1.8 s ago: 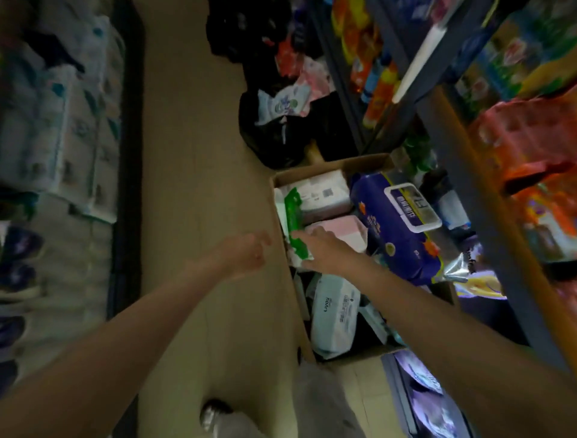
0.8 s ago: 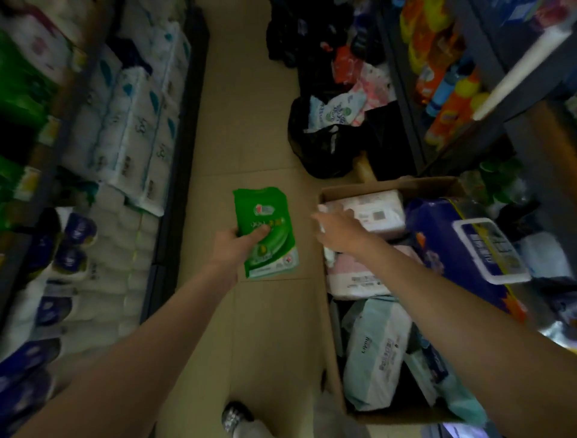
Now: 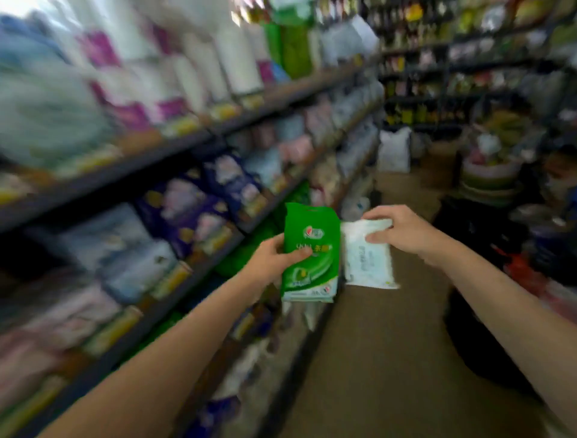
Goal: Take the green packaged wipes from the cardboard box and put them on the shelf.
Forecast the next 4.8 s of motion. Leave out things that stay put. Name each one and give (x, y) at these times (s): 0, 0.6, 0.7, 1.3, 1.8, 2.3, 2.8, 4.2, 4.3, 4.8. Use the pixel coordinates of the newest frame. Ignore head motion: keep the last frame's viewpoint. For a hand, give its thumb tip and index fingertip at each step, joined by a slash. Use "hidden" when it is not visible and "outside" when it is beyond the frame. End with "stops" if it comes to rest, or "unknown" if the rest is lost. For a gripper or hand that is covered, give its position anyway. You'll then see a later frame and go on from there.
green wipes pack: (311, 253) outside outside outside outside hidden hidden hidden hidden hidden
small white wipes pack: (369, 254) (35, 83) (34, 103) (58, 143) (46, 127) hidden hidden hidden hidden (42, 129)
mint Liyou wipes pack with oval lid: outside outside outside outside outside outside outside outside outside (299, 133)
left hand: (309, 254)/(309, 243) outside outside outside outside (284, 200)/(287, 185) outside outside outside (301, 192)/(315, 149)
right hand: (367, 242)/(358, 223) (10, 53)/outside (8, 81)/outside outside (33, 114)/(23, 114) (356, 213)/(354, 208) outside outside outside (298, 108)/(303, 18)

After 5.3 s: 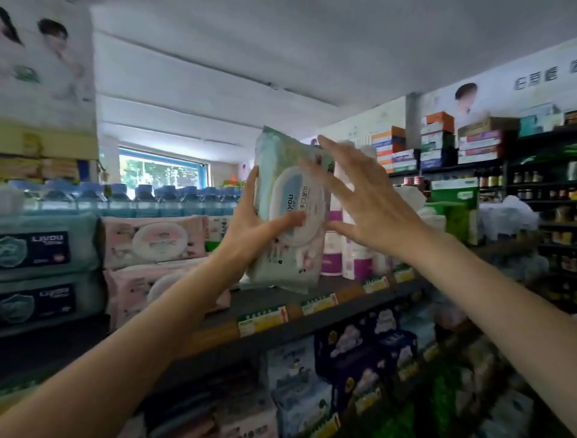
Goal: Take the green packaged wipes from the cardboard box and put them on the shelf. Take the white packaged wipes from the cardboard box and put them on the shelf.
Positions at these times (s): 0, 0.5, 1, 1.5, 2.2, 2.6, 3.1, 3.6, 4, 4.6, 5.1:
mint Liyou wipes pack with oval lid: (288, 212) (203, 232) (186, 204) (83, 232) (25, 263) (13, 311) (19, 342) stops
left hand: (305, 213)/(265, 163) (216, 230)/(223, 192) (169, 248)/(165, 170) (49, 296)/(29, 196) outside outside (8, 349)/(18, 310) (267, 328)/(274, 313) outside unknown
right hand: (325, 221)/(302, 156) (228, 239)/(226, 185) (199, 222)/(202, 167) (130, 269)/(115, 190) (77, 298)/(63, 218) (68, 345)/(48, 261) (46, 336)/(44, 292) (287, 314)/(288, 313) outside unknown

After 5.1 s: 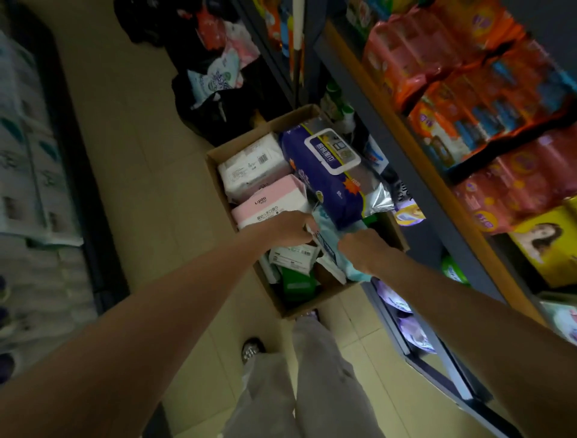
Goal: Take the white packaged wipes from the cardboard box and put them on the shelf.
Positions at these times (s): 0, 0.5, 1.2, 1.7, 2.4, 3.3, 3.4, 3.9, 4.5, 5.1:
teal Liyou wipes pack with dark blue label: (338, 244) (116, 208) hidden hidden hidden hidden hidden hidden hidden hidden
left hand: (305, 235)/(315, 229) (125, 256)/(105, 177) unknown
right hand: (350, 243)/(340, 239) outside unknown

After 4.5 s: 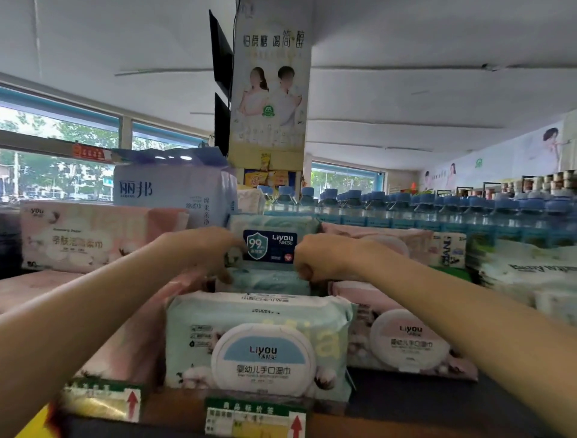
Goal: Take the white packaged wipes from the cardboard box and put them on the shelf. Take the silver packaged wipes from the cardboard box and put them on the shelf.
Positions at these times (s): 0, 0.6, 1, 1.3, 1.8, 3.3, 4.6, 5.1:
left hand: (229, 280)/(249, 250) (514, 379)/(516, 357) unknown
right hand: (314, 267)/(317, 273) (558, 419)/(530, 389) unknown

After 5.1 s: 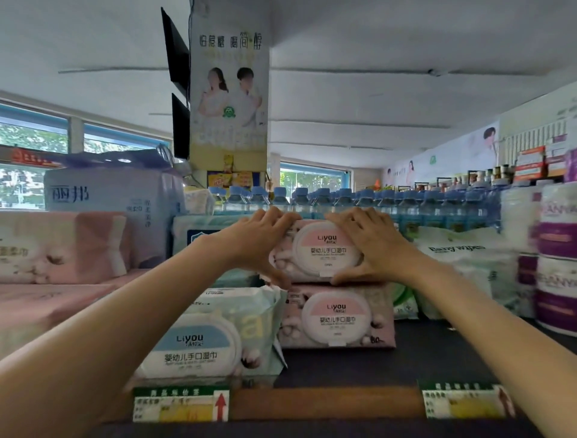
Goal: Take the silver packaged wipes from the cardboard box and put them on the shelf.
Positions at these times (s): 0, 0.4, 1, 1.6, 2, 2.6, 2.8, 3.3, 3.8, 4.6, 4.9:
pink Liyou wipes pack: (323, 250) (299, 252) stops
teal Liyou wipes pack with dark blue label: hidden hidden hidden hidden hidden hidden hidden hidden (500, 345) (178, 213) (194, 243)
left hand: (289, 286)/(300, 213) (402, 292)/(417, 260) unknown
right hand: (328, 283)/(324, 211) (451, 302)/(441, 256) unknown

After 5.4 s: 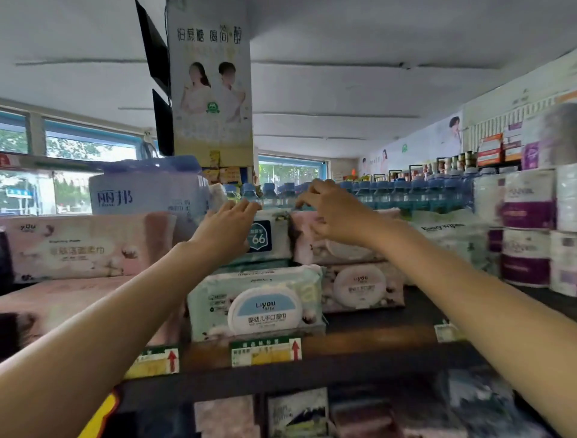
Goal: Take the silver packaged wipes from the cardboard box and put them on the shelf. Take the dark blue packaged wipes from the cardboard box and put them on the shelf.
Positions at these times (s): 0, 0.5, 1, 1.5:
teal Liyou wipes pack with dark blue label: (252, 237) (248, 233) (221, 171) (252, 234)
left hand: (249, 239)/(259, 202) (250, 246)/(254, 209) (240, 171)/(190, 156) (258, 235)/(258, 252)
right hand: (307, 217)/(291, 198) (311, 228)/(303, 212) (249, 194)/(260, 148) (261, 224)/(254, 207)

